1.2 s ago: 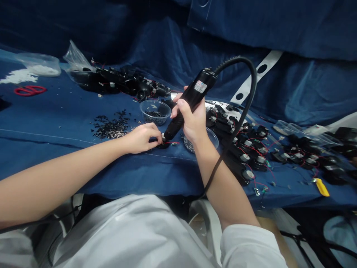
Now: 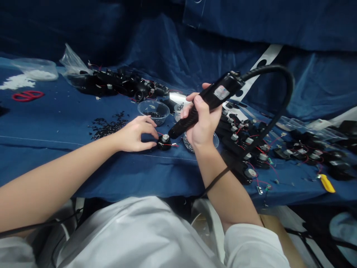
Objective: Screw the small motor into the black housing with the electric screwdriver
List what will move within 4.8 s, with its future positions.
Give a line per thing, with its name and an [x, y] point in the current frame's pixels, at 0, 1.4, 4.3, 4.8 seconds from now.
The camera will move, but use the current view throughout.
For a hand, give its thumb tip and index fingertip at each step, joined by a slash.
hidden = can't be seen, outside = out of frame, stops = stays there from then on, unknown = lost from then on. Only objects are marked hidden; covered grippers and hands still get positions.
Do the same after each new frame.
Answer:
left hand: [156, 144]/[157, 143] [163, 141]/[161, 142] [121, 124]/[124, 126] [138, 123]/[141, 123]
right hand: [194, 95]/[201, 89] [185, 97]/[194, 94] unknown

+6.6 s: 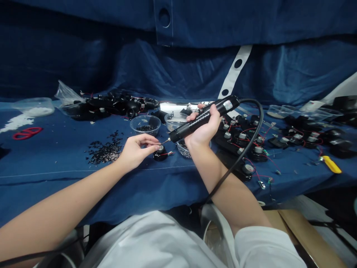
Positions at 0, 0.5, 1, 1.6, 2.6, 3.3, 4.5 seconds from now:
black corded electric screwdriver: [203, 119] [204, 119] [203, 120] [201, 120] [202, 117] [206, 117] [212, 116]
left hand: [163, 147]/[158, 143] [164, 148]/[159, 143] [163, 147]/[159, 144] [165, 141]/[165, 139] unknown
right hand: [214, 103]/[212, 106] [215, 104]/[211, 106] [215, 105]/[212, 109] [214, 105]/[211, 109] [217, 103]/[214, 108] [219, 102]/[216, 108] [226, 102]/[220, 106]

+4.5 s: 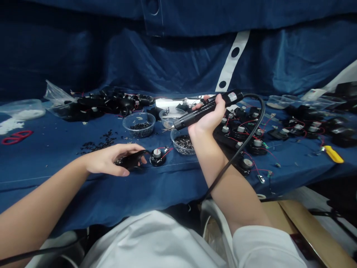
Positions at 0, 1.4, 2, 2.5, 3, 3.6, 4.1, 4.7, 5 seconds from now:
black corded electric screwdriver: [207, 110] [206, 109] [205, 110] [201, 110] [197, 113] [190, 113] [192, 114] [193, 113] [194, 113]
black plastic housing: [131, 159] [142, 156] [143, 156] [145, 159] [146, 161] [146, 160] [144, 159] stops
left hand: [131, 172]/[149, 153] [145, 164]/[153, 156] [146, 162]/[154, 156] [151, 166]/[154, 159] [151, 168]/[155, 158] [148, 166]/[157, 159] [146, 164]/[157, 157] stops
right hand: [220, 94]/[215, 98] [219, 94]/[211, 95] [218, 94]/[210, 96] [214, 92]/[207, 97] [207, 95]/[201, 99] [199, 97]/[194, 102] [202, 96]/[196, 101] [204, 96]/[198, 100] [204, 95]/[199, 100]

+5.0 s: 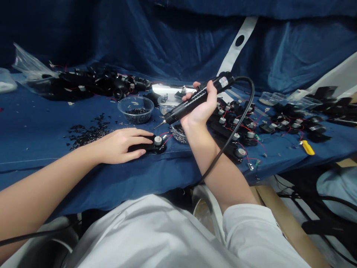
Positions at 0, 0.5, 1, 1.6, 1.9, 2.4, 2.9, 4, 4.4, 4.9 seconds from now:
black corded electric screwdriver: [198, 99] [197, 98] [199, 96] [203, 96] [203, 96] [199, 97] [191, 93] [155, 81] [157, 81] [160, 83]
black plastic housing: [142, 144] [144, 144] [146, 143] [144, 145] [146, 147] [134, 144] [138, 147] [140, 144] [147, 147] [148, 146]
left hand: [144, 150]/[154, 145] [146, 151]/[153, 147] [154, 153]/[153, 147] [154, 156]/[154, 141] [153, 155]/[151, 145] [147, 137]/[146, 125] [151, 134]/[149, 138] [149, 153]/[151, 137] [154, 157]/[155, 142] [155, 157]/[154, 144]
right hand: [212, 80]/[205, 85] [210, 81]/[199, 84] [212, 79]/[205, 85] [219, 78]/[212, 83] [221, 79]/[211, 83] [214, 78]/[205, 82] [201, 76]/[196, 77] [140, 80]/[150, 78] [140, 82]/[151, 79] [144, 80]/[153, 80]

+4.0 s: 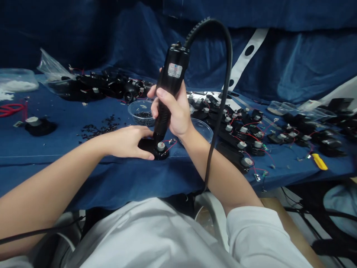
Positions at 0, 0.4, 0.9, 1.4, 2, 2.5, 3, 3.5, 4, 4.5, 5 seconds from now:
black corded electric screwdriver: [169, 89] [172, 90] [174, 91] [174, 93] [170, 90] [167, 91] [202, 79] [184, 97] [176, 103] [167, 109] [167, 107]
small motor unit with red wires: [161, 149] [161, 149] [161, 149] [162, 149] [162, 149] [162, 150] [162, 150] [154, 147] [154, 145] [134, 122] [139, 114]
black plastic housing: [147, 146] [154, 150] [155, 149] [152, 147] [149, 145] [149, 145] [151, 146] [147, 147] [151, 139] [141, 120] [142, 124]
left hand: [155, 156]/[158, 140] [160, 160]/[162, 145] [161, 160]/[161, 147] unknown
right hand: [157, 88]/[164, 85] [157, 90]/[166, 87] [161, 89]/[167, 88] [160, 90]/[165, 80] [148, 91]/[156, 88] [147, 95]/[151, 75] [179, 75]/[187, 54] [167, 91]/[177, 87] unknown

